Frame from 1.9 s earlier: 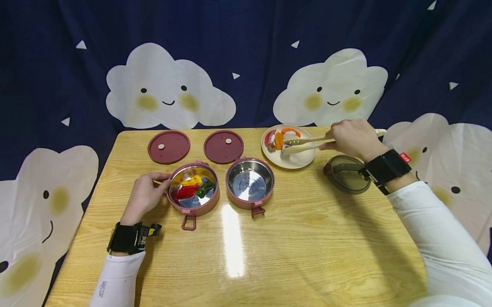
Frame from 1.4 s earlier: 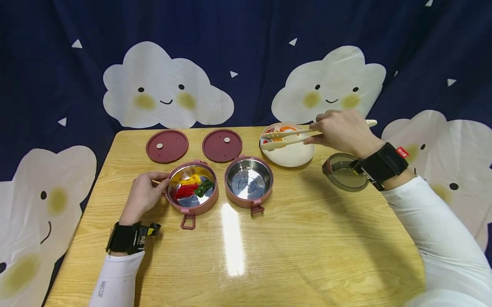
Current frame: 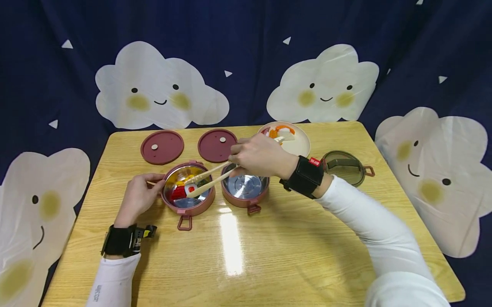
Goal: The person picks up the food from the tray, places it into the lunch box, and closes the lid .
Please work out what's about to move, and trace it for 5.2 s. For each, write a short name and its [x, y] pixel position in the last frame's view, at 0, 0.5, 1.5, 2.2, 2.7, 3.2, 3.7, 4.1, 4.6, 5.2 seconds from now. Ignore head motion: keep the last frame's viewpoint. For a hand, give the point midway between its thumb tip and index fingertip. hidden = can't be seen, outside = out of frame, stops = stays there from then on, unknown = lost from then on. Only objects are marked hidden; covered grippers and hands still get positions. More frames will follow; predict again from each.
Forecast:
cream serving tongs: [228, 168] [219, 175] [214, 173] [260, 141] [300, 128] [309, 131] [304, 137] stops
sushi roll with red center: [191, 189] [186, 200] stops
right hand: [236, 171] [225, 179] [219, 177] [264, 148] [299, 136] [308, 138] [305, 144] stops

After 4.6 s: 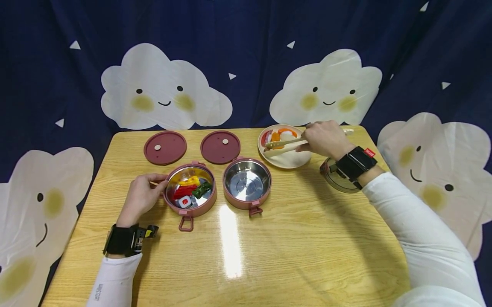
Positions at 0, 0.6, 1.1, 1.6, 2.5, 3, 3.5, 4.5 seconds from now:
cream serving tongs: [304, 142] [306, 140] [303, 133] [288, 134] [241, 163] [224, 172] [220, 174] [255, 149]
small brown sushi piece: [268, 148] [269, 148] [260, 141] [240, 142] [200, 181] [196, 197] [196, 201] [197, 202]
right hand: [306, 150] [307, 147] [303, 140] [290, 140] [247, 166] [231, 174] [228, 179] [258, 155]

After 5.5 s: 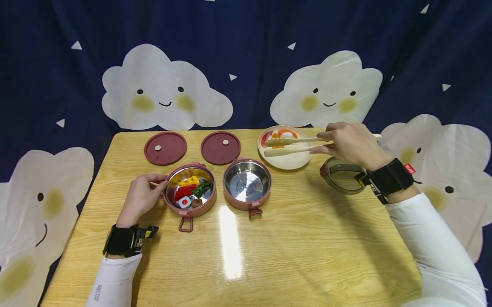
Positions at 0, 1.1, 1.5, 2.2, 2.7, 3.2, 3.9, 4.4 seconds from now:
cream serving tongs: [319, 143] [333, 148] [332, 148] [330, 140] [329, 132] [329, 133] [330, 137] [329, 138]
left hand: [170, 180] [217, 169] [232, 173] stops
right hand: [317, 146] [330, 151] [329, 150] [328, 142] [326, 136] [326, 137] [329, 141] [327, 144]

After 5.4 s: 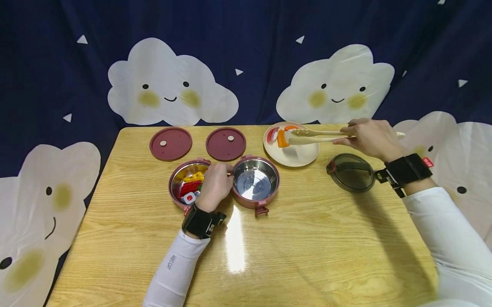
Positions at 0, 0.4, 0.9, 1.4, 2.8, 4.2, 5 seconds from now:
cream serving tongs: [344, 136] [339, 139] [319, 151] [296, 161] [294, 161] [340, 124] [334, 128]
white nigiri sushi: [294, 136] [285, 143] [266, 158] [252, 174] stops
right hand: [340, 140] [336, 144] [319, 155] [301, 165] [299, 164] [337, 130] [331, 134]

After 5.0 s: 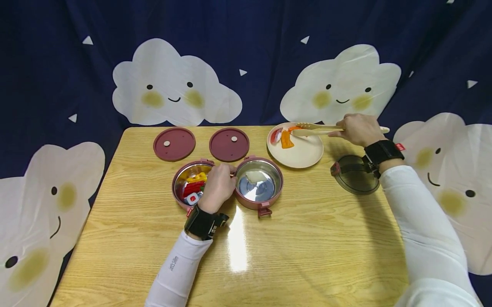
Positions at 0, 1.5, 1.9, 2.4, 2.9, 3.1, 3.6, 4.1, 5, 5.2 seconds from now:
cream serving tongs: [338, 129] [351, 136] [343, 142] [324, 157] [301, 170] [296, 171] [291, 172] [294, 169] [333, 140] [331, 139]
orange shrimp nigiri sushi: [298, 130] [297, 135] [286, 143] [270, 162] [254, 180] [251, 181] stops
right hand: [336, 135] [348, 138] [339, 145] [323, 158] [305, 173] [299, 174] [294, 176] [298, 173] [335, 147] [333, 145]

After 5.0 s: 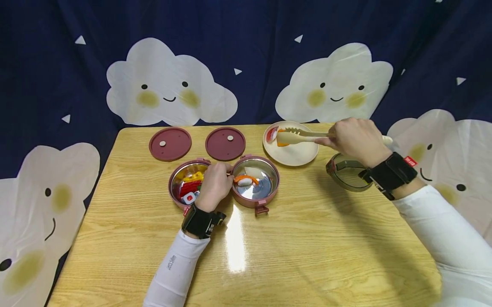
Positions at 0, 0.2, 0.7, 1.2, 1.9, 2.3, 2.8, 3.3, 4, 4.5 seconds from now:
cream serving tongs: [327, 137] [325, 136] [315, 138] [309, 139] [316, 142] [324, 139] [317, 134] [310, 136] [323, 137] [332, 138]
orange salmon nigiri sushi: [281, 138] [281, 138] [281, 138] [281, 138] [283, 136] [287, 135] [288, 136] [287, 135] [289, 136] [294, 136]
right hand: [329, 144] [328, 142] [318, 143] [310, 144] [318, 146] [326, 144] [319, 139] [314, 140] [325, 142] [334, 143]

